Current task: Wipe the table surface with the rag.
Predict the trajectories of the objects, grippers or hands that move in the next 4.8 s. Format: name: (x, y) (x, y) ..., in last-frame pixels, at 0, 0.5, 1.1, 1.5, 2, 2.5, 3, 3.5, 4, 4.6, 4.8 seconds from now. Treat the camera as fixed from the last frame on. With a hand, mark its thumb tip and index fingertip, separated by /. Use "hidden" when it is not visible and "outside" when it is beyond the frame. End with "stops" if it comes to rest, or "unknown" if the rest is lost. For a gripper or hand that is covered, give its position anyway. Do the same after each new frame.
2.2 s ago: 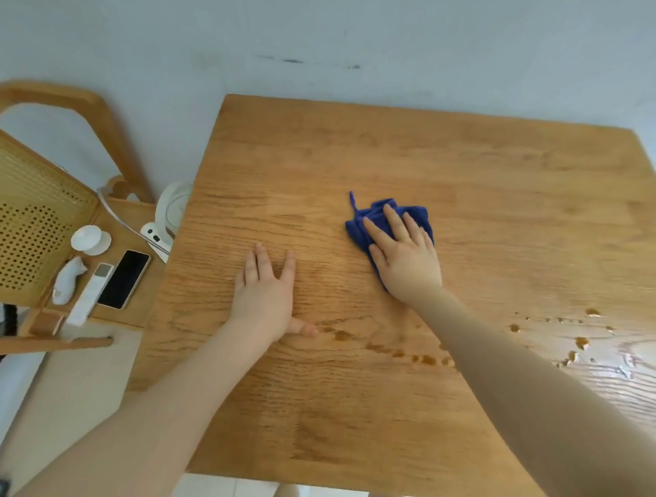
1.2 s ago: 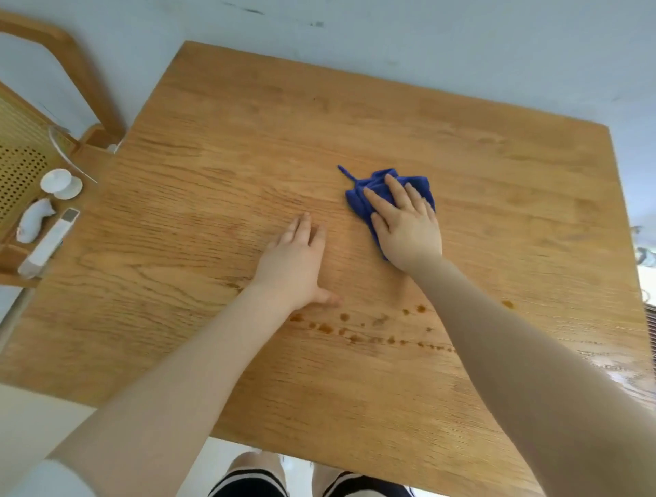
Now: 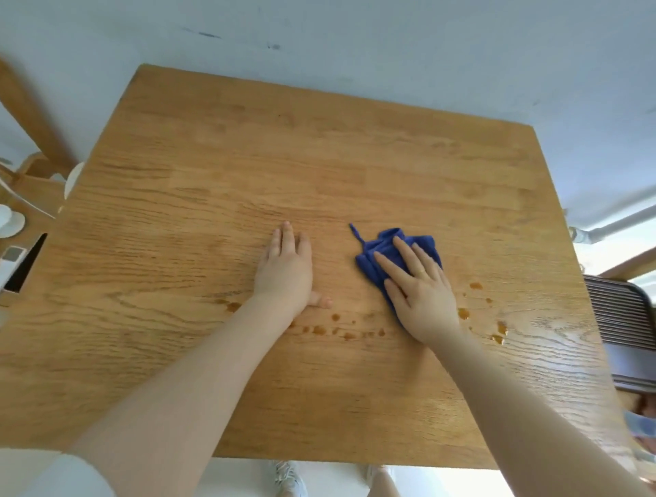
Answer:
blue cloth rag: (394, 258) (429, 254) (475, 263) (505, 233) (542, 239) (542, 255) (532, 271) (509, 279) (469, 266) (426, 260) (430, 326)
left hand: (332, 300)/(303, 225) (341, 297)/(333, 229) (459, 291)/(426, 242) (474, 298)/(422, 245) (486, 282)/(472, 252) (477, 292)/(470, 255) (463, 373)/(447, 281) (441, 387)/(414, 289) (440, 388)/(408, 287) (444, 384)/(375, 286) (442, 377)/(376, 285)
right hand: (387, 277)/(376, 253) (422, 273)/(410, 248) (476, 286)/(452, 265) (503, 248)/(482, 230) (538, 255)/(518, 236) (534, 273)/(516, 250) (520, 288)/(507, 263) (498, 297)/(485, 271) (460, 282)/(444, 260) (422, 283)/(402, 262) (440, 359)/(407, 343)

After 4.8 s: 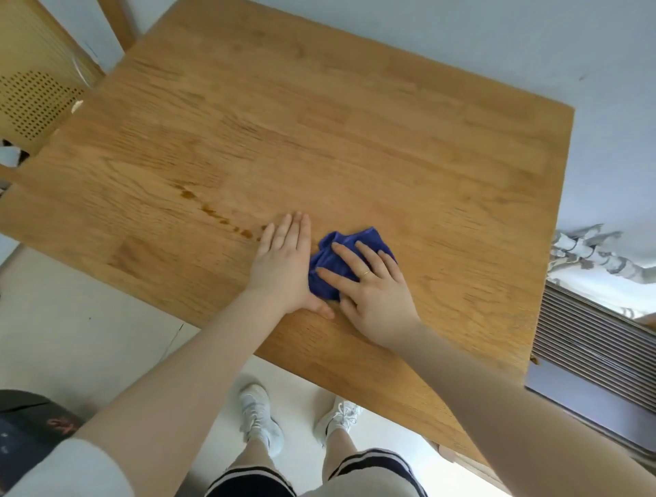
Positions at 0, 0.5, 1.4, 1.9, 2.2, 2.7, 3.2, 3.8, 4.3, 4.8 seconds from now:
blue cloth rag: (346, 262) (310, 263) (300, 193) (289, 166) (239, 203) (223, 211) (210, 202) (178, 161) (162, 145) (148, 140)
left hand: (340, 309)/(306, 207) (253, 281)/(252, 181) (208, 255)/(157, 171) (210, 255)/(160, 174) (212, 252)/(164, 172) (212, 251)/(162, 172) (183, 254)/(155, 159) (98, 198)/(110, 127) stops
right hand: (341, 291)/(323, 273) (296, 290)/(289, 266) (281, 204)/(285, 178) (273, 179)/(271, 156) (229, 227)/(223, 210) (219, 239)/(211, 222) (195, 224)/(197, 206) (163, 174)/(169, 156) (149, 160)/(153, 143) (136, 157)/(136, 140)

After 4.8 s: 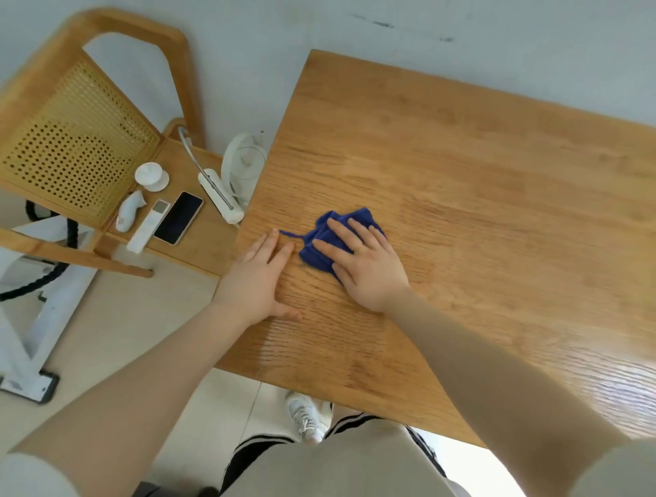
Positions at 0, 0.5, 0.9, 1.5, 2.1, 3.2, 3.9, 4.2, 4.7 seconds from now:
blue cloth rag: (339, 240) (363, 227) (284, 222) (245, 255) (310, 260) (223, 320) (347, 369) (291, 363) (396, 369)
left hand: (305, 315)/(292, 233) (304, 315)/(291, 236) (237, 249)/(240, 211) (209, 258)/(227, 221) (257, 264)/(265, 220) (225, 267)/(258, 247) (218, 352)/(264, 271) (236, 348)/(270, 274) (345, 387)/(370, 326)
right hand: (336, 262)/(318, 239) (356, 244)/(343, 218) (270, 242)/(261, 214) (223, 283)/(226, 260) (285, 276)/(294, 248) (189, 338)/(211, 312) (321, 353)/(354, 341) (256, 370)/(293, 334) (362, 371)/(387, 346)

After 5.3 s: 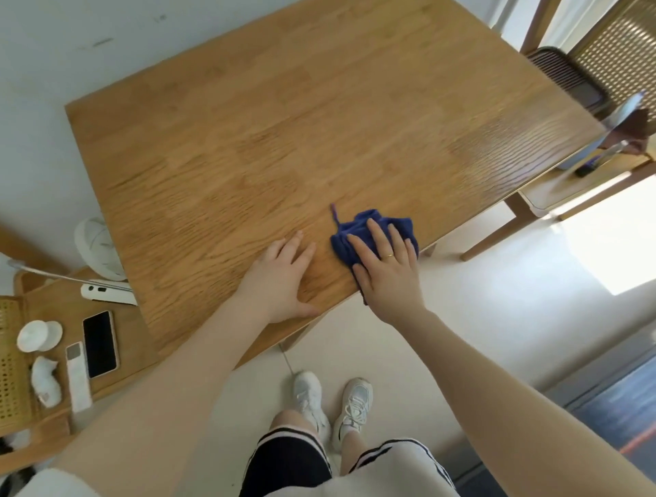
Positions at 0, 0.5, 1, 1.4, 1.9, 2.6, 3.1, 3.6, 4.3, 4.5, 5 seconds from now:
blue cloth rag: (373, 240) (439, 202) (486, 174) (526, 137) (564, 108) (563, 123) (483, 183) (142, 232) (131, 216) (108, 176) (82, 149)
left hand: (325, 306)/(315, 235) (387, 224)/(386, 181) (398, 230)/(414, 165) (400, 227)/(414, 157) (527, 161)/(495, 110) (538, 165)/(509, 106) (436, 201)/(413, 147) (133, 340)/(104, 288) (80, 216)/(76, 190) (54, 185)/(50, 159) (30, 169)/(31, 147)
right hand: (356, 263)/(355, 240) (419, 212)/(424, 197) (460, 180)/(475, 162) (503, 144)/(513, 122) (548, 116)/(550, 94) (550, 140)/(540, 121) (488, 196)/(468, 166) (142, 236)/(131, 199) (112, 237)/(136, 214) (98, 198)/(100, 170) (70, 177)/(106, 182)

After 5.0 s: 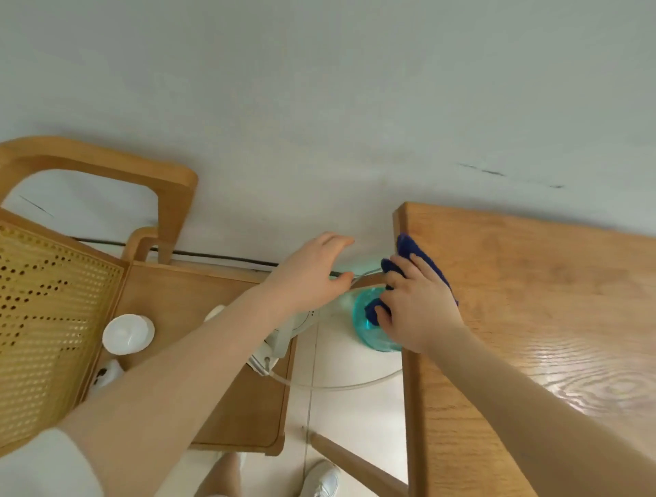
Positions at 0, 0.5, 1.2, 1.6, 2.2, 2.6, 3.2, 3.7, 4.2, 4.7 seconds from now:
blue cloth rag: (406, 273) (406, 291) (417, 358) (419, 383) outside outside outside outside outside outside
left hand: (350, 268)/(354, 231) (344, 261)/(367, 230) (380, 262)/(421, 227) (391, 292)/(448, 270) (407, 417)/(454, 378) outside/(467, 495) outside outside outside outside
right hand: (382, 304)/(394, 314) (383, 325)/(389, 321) (392, 396)/(426, 342) (393, 412)/(439, 377) outside outside outside outside outside outside

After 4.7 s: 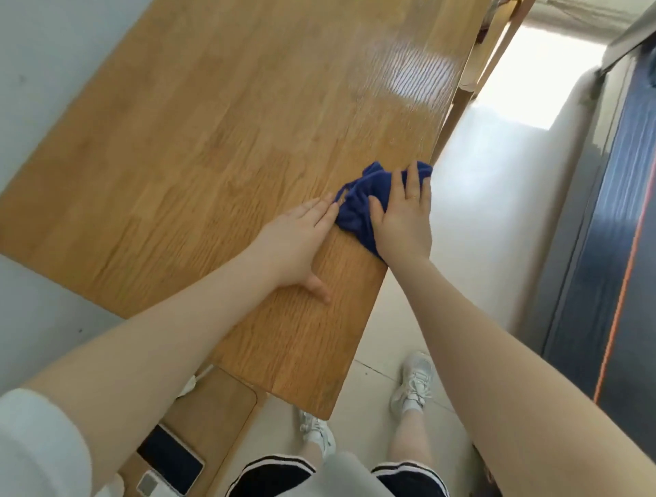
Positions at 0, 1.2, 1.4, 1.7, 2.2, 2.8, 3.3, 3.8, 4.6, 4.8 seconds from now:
blue cloth rag: (375, 201) (418, 114) (414, 118) (438, 59) (443, 34) outside outside outside outside outside
left hand: (332, 302)/(337, 195) (386, 125)/(373, 85) (403, 131)/(390, 59) (414, 136)/(400, 61) (415, 131)/(401, 59) (449, 39)/outside (445, 48)/outside outside (443, 3)/outside (440, 8)/outside
right hand: (374, 194)/(401, 167) (421, 103)/(431, 79) (422, 107)/(428, 85) (445, 47)/(452, 33) (451, 20)/(457, 5) outside outside outside outside outside

